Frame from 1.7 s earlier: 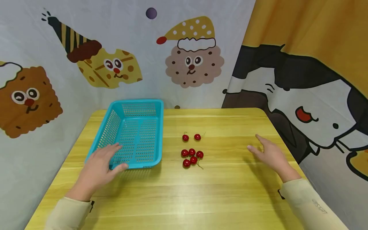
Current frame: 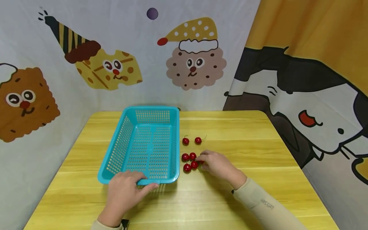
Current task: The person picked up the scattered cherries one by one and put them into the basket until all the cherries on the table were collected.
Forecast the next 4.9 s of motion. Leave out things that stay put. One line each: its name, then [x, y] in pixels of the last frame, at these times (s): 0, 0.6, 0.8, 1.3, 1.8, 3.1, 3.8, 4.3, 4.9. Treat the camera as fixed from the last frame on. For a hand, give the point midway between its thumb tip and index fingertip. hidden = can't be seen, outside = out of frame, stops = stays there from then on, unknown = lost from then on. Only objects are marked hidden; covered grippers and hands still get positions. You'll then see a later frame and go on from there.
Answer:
red cherry: [201, 160] [206, 157] [203, 137] [157, 148] [158, 152] [156, 157] stops
right hand: [200, 165] [204, 158] [199, 139] [154, 148] [154, 153] stops

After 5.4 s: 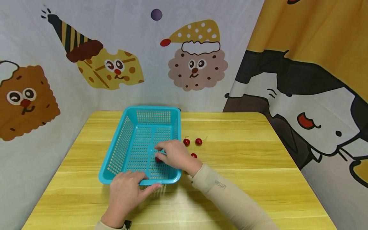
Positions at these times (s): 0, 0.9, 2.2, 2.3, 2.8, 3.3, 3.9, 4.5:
red cherry: hidden [188, 169] [194, 150] [194, 142] [160, 132] [158, 141] [159, 145] [159, 145]
right hand: [155, 152] [183, 152] [190, 151] [190, 144] [158, 133] [155, 142] [156, 146] [155, 145]

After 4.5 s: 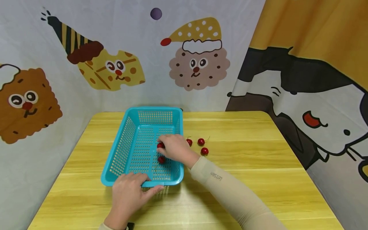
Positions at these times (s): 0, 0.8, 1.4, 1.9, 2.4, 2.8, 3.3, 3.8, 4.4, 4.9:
red cherry: [161, 146] hidden hidden hidden [172, 150] stops
red cherry: [200, 168] [200, 168] [200, 168] [200, 168] [200, 168] [200, 168] [200, 169] [201, 169] [168, 145] [162, 153]
right hand: [157, 146] [157, 146] [158, 146] [160, 141] [199, 146] [213, 158] [201, 173] [200, 171] [166, 146] [159, 154]

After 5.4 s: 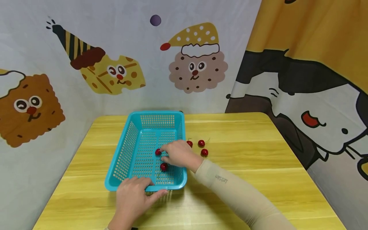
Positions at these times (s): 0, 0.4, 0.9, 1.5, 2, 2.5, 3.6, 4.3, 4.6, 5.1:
red cherry: [158, 152] [158, 132] stops
red cherry: [188, 159] [188, 159] [188, 159] [188, 159] [188, 159] [189, 159] [186, 133] [163, 158] [163, 159] hidden
right hand: [161, 156] [161, 156] [161, 156] [164, 148] [197, 151] [190, 168] [182, 136] [159, 158] stops

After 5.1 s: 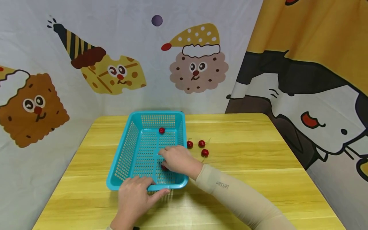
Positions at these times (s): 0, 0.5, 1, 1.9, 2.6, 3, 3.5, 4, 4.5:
red cherry: [205, 153] [205, 153] [205, 153] hidden hidden hidden [202, 152] [172, 148] hidden
right hand: [161, 159] [161, 160] [159, 159] [199, 146] [198, 149] [198, 150] [201, 153] [167, 149] [160, 160]

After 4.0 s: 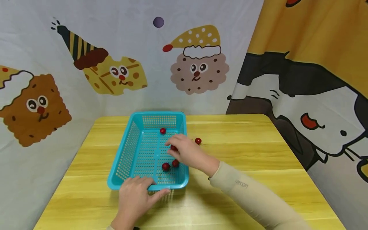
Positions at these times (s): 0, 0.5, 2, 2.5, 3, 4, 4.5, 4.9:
red cherry: [173, 148] hidden hidden hidden [173, 158] stops
red cherry: [190, 145] [190, 145] [190, 145] [190, 145] hidden hidden [192, 143] [183, 147]
right hand: [168, 149] [161, 160] [161, 159] [162, 160] [180, 133] [190, 146] [188, 150] unknown

